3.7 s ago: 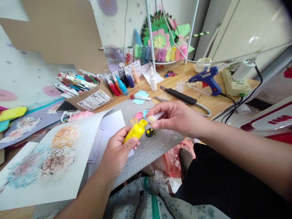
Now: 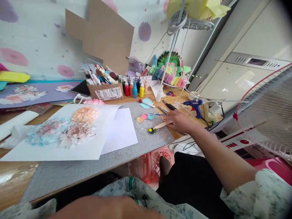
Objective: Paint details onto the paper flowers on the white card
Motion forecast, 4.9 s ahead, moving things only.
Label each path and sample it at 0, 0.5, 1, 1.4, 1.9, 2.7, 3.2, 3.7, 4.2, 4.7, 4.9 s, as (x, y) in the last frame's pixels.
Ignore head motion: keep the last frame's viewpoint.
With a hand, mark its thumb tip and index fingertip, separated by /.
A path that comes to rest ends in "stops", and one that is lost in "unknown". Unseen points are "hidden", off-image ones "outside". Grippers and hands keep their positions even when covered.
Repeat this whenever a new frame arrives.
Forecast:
wooden craft stick: (163, 125) (165, 123) (163, 127) (166, 122) (164, 121) (161, 118) (160, 116) (161, 116) (159, 118) (162, 114) (160, 115)
right hand: (166, 124)/(166, 121) (172, 122)/(171, 124) (174, 125)/(170, 127) (180, 121)/(176, 121) (162, 123)/(161, 122) (157, 120)/(157, 123) (155, 117)/(156, 121) (154, 117)/(155, 121) (153, 117)/(155, 122) (156, 115)/(157, 119) (155, 117)/(157, 121)

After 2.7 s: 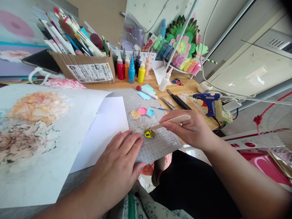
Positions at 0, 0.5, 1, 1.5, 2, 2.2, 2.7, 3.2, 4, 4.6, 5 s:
wooden craft stick: (171, 122) (168, 118) (170, 119) (166, 122) (173, 116) (169, 118) (171, 122) (166, 119) (170, 120) (170, 126) (167, 123)
right hand: (164, 126)/(163, 130) (161, 120)/(160, 125) (159, 119)/(160, 125) (158, 120)/(159, 128) (163, 117)/(163, 123) (161, 120)/(164, 127) (162, 123)/(165, 134) (159, 120)/(165, 130) (159, 119)/(162, 129) (160, 127)/(162, 133) (156, 132)/(155, 133)

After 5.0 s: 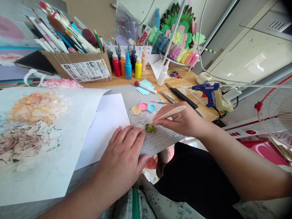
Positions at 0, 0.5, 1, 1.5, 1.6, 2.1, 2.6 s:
right hand: (157, 124)/(156, 126) (158, 125)/(158, 127) (156, 127)/(156, 128) (155, 119)/(157, 121) (156, 119)/(157, 122) (156, 125)/(156, 128) (157, 125)/(157, 128)

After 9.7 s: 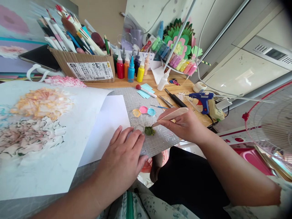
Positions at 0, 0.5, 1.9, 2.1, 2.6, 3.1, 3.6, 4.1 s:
wooden craft stick: (170, 117) (173, 120) (165, 162) (157, 162) (131, 148) (133, 146) (131, 149) (131, 148)
thin blue paintbrush: (162, 107) (162, 107) (162, 107) (162, 107) (172, 107) (159, 130) (161, 130) (164, 129)
left hand: (144, 152)/(146, 138) (145, 152)/(145, 137) (177, 157)/(165, 163) (168, 157)/(157, 163) (135, 145)/(128, 159) (135, 145)/(127, 162) (134, 148)/(126, 163) (134, 149)/(127, 163)
right hand: (158, 124)/(156, 127) (160, 128)/(155, 128) (159, 154)/(151, 144) (166, 117)/(164, 109) (177, 112)/(174, 110) (180, 139)/(169, 130) (182, 140)/(171, 131) (181, 138)/(172, 129)

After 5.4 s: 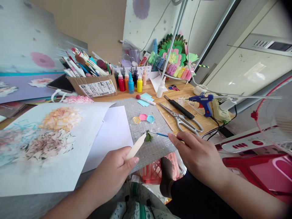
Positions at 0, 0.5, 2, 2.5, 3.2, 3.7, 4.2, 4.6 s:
wooden craft stick: (135, 150) (122, 185) hidden hidden hidden hidden hidden hidden
thin blue paintbrush: (162, 135) (167, 155) (138, 142) (161, 150) (146, 122) (145, 118) (144, 121) (147, 121)
left hand: (141, 155)/(135, 166) (134, 201)/(126, 200) unknown
right hand: (179, 144)/(171, 135) (180, 141)/(169, 138) (171, 139)/(159, 138) (177, 144)/(168, 147) (155, 123)/(160, 133) (151, 125)/(153, 134) (149, 128)/(152, 135) (149, 127)/(153, 136)

